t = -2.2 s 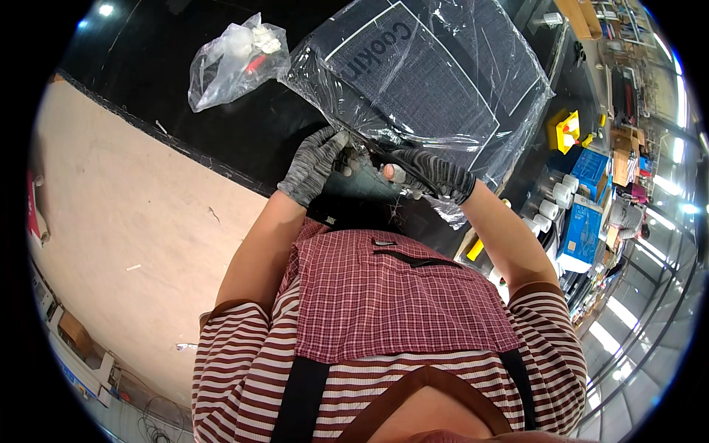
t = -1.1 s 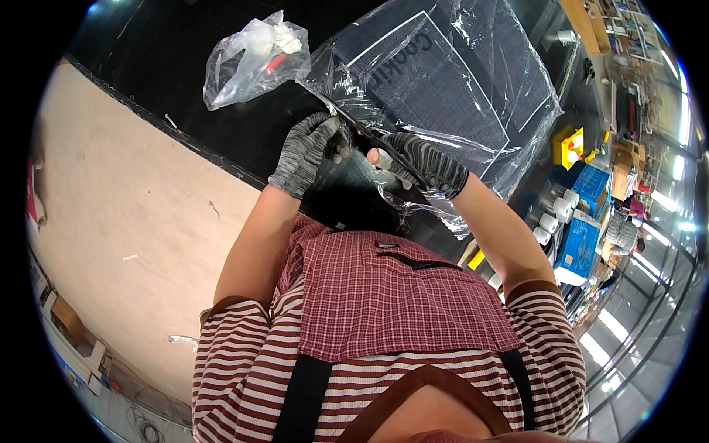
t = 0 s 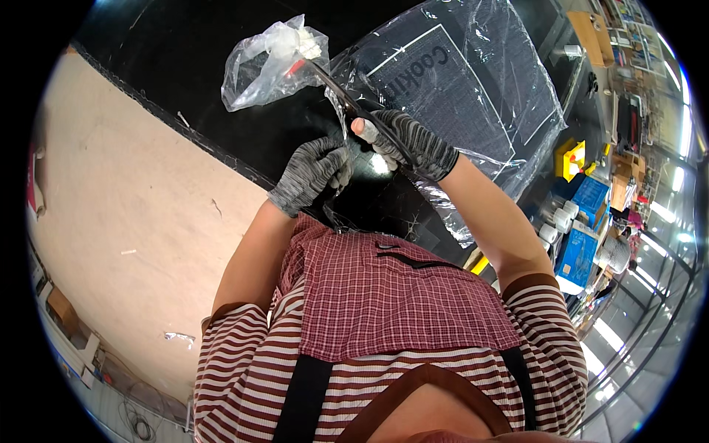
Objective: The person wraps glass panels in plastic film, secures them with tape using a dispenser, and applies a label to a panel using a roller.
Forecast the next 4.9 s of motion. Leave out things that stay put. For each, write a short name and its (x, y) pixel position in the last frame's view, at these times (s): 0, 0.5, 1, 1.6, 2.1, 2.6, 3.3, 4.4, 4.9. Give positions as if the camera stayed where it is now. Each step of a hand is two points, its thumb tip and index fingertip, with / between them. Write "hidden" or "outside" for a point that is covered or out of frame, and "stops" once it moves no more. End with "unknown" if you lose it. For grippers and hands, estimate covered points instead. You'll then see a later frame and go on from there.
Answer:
black scissors: (354, 107) (445, 221) (491, 263) stops
large clear plastic wrapper: (456, 107) (456, 107) (456, 107) (456, 107) (471, 106) (477, 82) (488, 92) (482, 74) (477, 72)
gray Cooking mat with black backing: (441, 104) (441, 104) (441, 104) (441, 104) (447, 121) (476, 108) (484, 114) (468, 102) (456, 92)
left hand: (347, 151)/(347, 165) (168, 235)/(167, 231) (446, 304)/(473, 286) (510, 390)/(523, 378) (387, 119)/(413, 107) (425, 125)/(448, 119) (465, 123)/(463, 117) (491, 106)/(487, 100) (477, 78)/(467, 75)
right hand: (354, 126)/(373, 145) (434, 245)/(440, 229) (479, 266)/(487, 264) (479, 235)/(483, 230) (472, 186)/(466, 195) (509, 174)/(503, 176) (492, 216)/(479, 222) (472, 88)/(478, 80) (450, 86)/(451, 82)

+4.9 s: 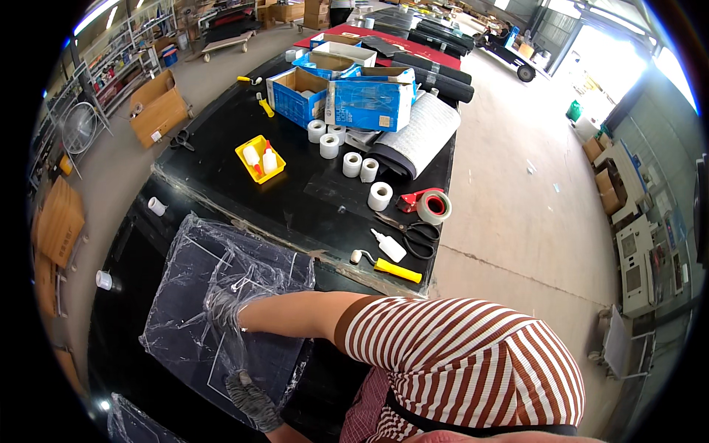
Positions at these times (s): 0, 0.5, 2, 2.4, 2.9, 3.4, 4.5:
large clear plastic wrapper: (230, 310) (230, 302) (244, 324) stops
gray Cooking mat with black backing: (257, 338) (302, 360) (339, 372) stops
white glue bottle: (389, 246) (389, 246) (386, 229) (380, 319) (361, 383) (363, 383) (369, 371)
left hand: (240, 372)/(242, 371) (242, 371)/(238, 368) outside (354, 432)/(339, 431) (353, 427)/(337, 427) unknown
right hand: (255, 353)/(251, 348) (312, 400)/(310, 397) (384, 238)/(386, 227) (389, 321)/(375, 308) (363, 390)/(354, 375) (364, 389)/(355, 375) (369, 377)/(363, 363)

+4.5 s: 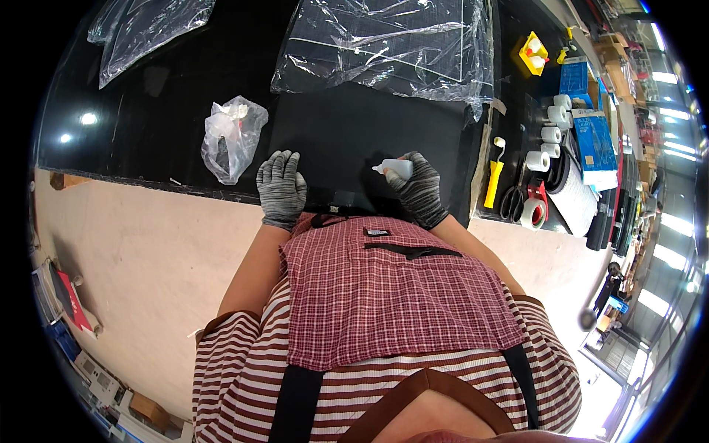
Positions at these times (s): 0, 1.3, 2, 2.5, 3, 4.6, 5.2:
white glue bottle: (395, 169) (375, 178) (401, 176) (399, 171) (398, 179) (385, 171) (407, 177)
right hand: (388, 171)/(401, 162) (369, 181)/(380, 171) (394, 178)/(405, 170) (391, 172)/(403, 164) (390, 181)/(402, 173) (379, 174)/(391, 163) (401, 176)/(411, 170)

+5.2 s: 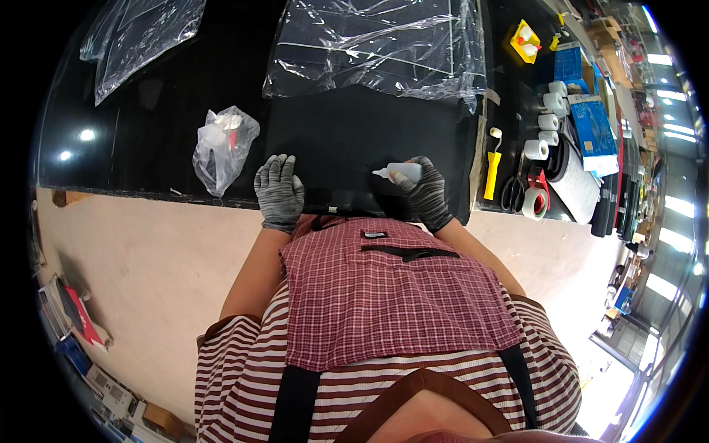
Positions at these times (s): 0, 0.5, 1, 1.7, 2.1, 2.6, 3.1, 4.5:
white glue bottle: (400, 173) (477, 161) hidden hidden hidden hidden hidden (477, 164)
small plastic bag of labels: (224, 150) (224, 150) (230, 145) (228, 122) (221, 121) (228, 117) (229, 117) (224, 123)
left hand: (292, 178)/(290, 158) (290, 181)/(290, 160) (213, 158)/(207, 153) (233, 145)/(228, 145) (229, 144)/(226, 146) (226, 142)/(223, 143) (227, 141)/(224, 141) (306, 147)/(305, 142)
right hand: (395, 172)/(404, 165) (475, 166)/(476, 165) (426, 124)/(426, 111) (233, 142)/(242, 134) (228, 137)/(234, 131) (242, 125)/(242, 124) (247, 127)/(245, 117) (321, 136)/(320, 124)

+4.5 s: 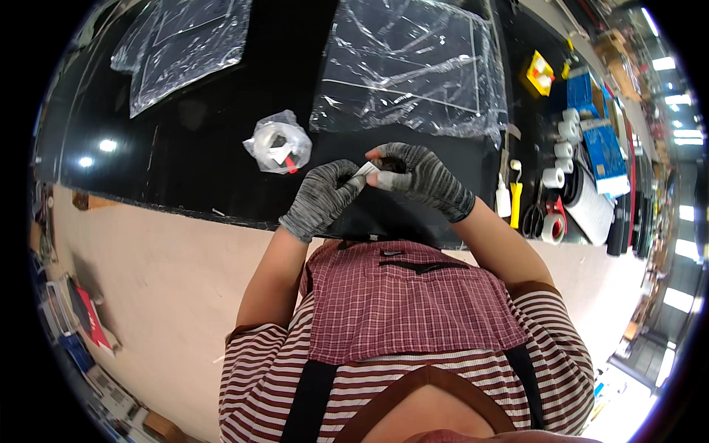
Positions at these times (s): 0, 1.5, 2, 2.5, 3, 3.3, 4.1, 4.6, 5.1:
small plastic bag of labels: (278, 143) (278, 143) (278, 143) (275, 152) (267, 152) stops
small white label: (367, 171) (397, 202) stops
yellow-handled roller: (516, 197) (516, 197) (516, 197) (517, 189) (428, 206) (426, 203) (412, 205) (418, 209) (435, 209)
left hand: (361, 179)/(359, 175) (383, 202)/(375, 199) (367, 188)/(361, 186) (278, 181)/(271, 166) (286, 179)/(270, 163) stops
right hand: (379, 171)/(375, 159) (400, 206)/(406, 206) (490, 188)/(496, 186) (513, 208)/(514, 197) (440, 218)/(432, 198) (439, 215)/(430, 194) (427, 218)/(418, 197) (431, 223)/(423, 204) (441, 221)/(437, 202)

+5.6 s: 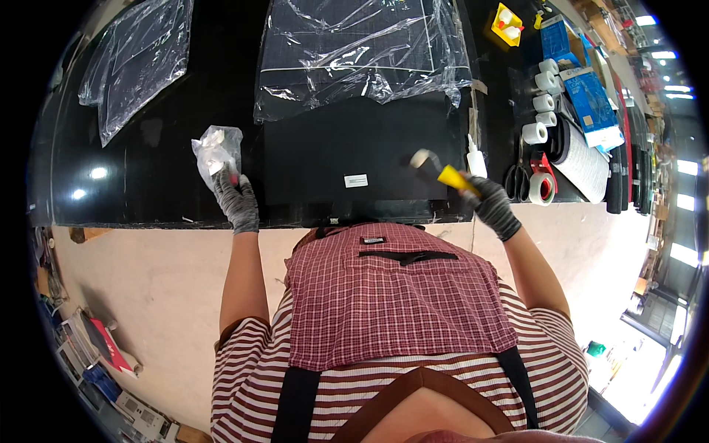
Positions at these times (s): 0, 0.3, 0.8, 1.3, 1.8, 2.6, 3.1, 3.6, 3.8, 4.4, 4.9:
small plastic bag of labels: (218, 154) (215, 156) (215, 162) (215, 162) (215, 162) (215, 162) (215, 162) (207, 171) (215, 173) stops
yellow-handled roller: (452, 178) (509, 147) (507, 155) (507, 155) (507, 155) (507, 155) (507, 155) (505, 154) (510, 153) (370, 184) (355, 174)
left hand: (241, 177)/(225, 164) (228, 179)/(210, 164) (303, 161)/(303, 138) (336, 126)/(341, 90) (342, 114)/(352, 91) (308, 160)/(309, 140) (307, 169)/(310, 151) (217, 159)/(204, 147) (239, 173)/(223, 156) (252, 168)/(232, 155) (249, 169)/(233, 155)
right hand: (465, 190)/(464, 174) (508, 157)/(513, 154) (435, 183)/(441, 183) (423, 196)/(411, 192) (393, 197)/(387, 195) (393, 198)/(386, 197) (393, 197)/(385, 198) (500, 169)/(509, 166) (503, 168)/(509, 168) (396, 202)/(387, 179) (384, 194)/(374, 170)

